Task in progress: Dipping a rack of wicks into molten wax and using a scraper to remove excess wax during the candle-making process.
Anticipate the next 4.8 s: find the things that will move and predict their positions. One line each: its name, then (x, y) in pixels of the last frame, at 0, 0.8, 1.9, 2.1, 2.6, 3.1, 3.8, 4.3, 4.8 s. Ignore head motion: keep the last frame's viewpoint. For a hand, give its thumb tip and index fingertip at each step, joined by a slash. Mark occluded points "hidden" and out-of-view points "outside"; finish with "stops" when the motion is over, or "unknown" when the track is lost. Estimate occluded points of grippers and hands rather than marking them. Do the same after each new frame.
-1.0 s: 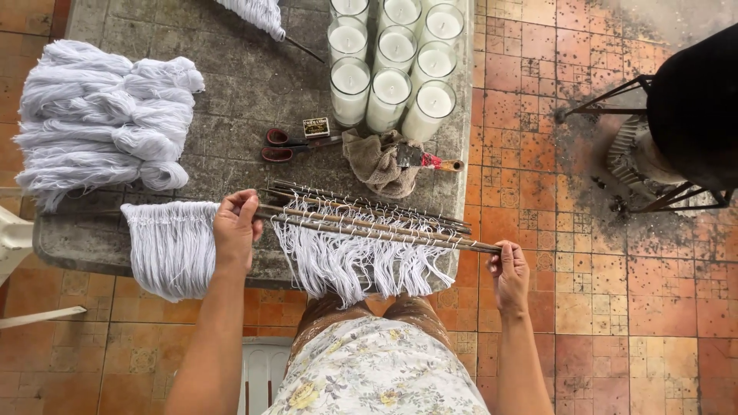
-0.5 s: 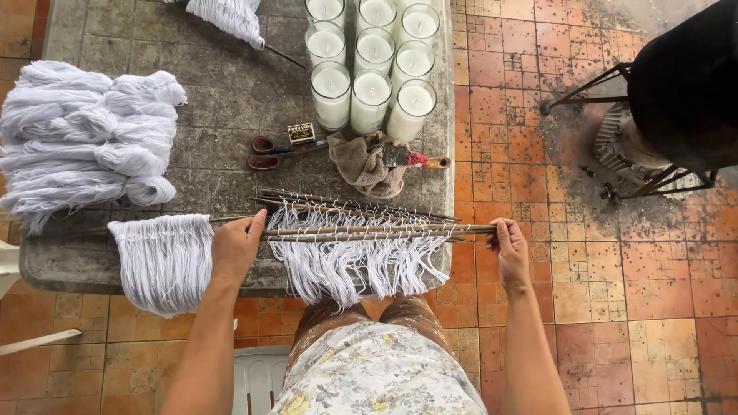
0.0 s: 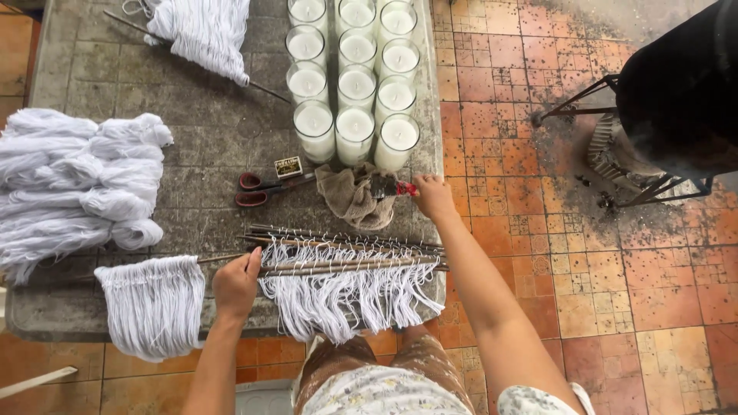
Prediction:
bunch of wooden rods with hanging white wicks: (352, 266) (609, 277) outside outside outside outside outside outside outside
metal scraper with red and wooden handle: (402, 188) outside outside outside outside outside outside outside outside
left hand: (256, 253)/(255, 278) (586, 228)/(557, 254) outside outside outside outside outside outside outside
right hand: (414, 196)/(414, 183) outside outside outside outside outside outside outside outside

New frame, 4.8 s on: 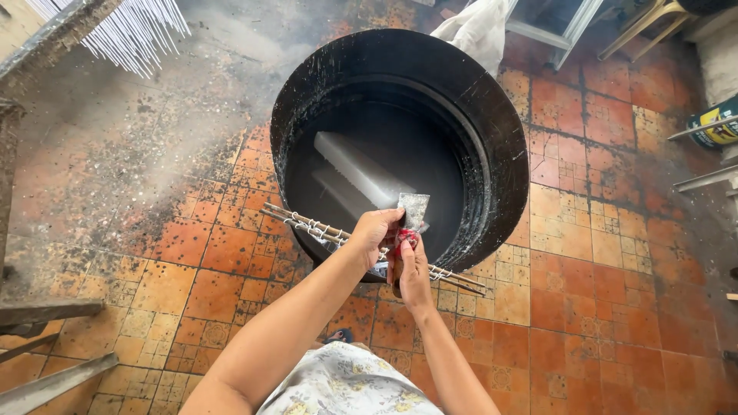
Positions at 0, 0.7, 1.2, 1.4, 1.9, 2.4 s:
metal scraper with red and wooden handle: (407, 237) (378, 170) (351, 146) (355, 155) (434, 246) (367, 260)
left hand: (403, 212)/(404, 214) (374, 168)/(375, 171) (341, 145)/(346, 147) (332, 139)/(343, 140) (332, 144)/(330, 154) (359, 239)/(358, 236)
right hand: (405, 243)/(396, 246) (383, 171)/(364, 178) (354, 148)/(337, 151) (363, 153)/(344, 154) (409, 231)/(418, 233) (362, 257)/(383, 230)

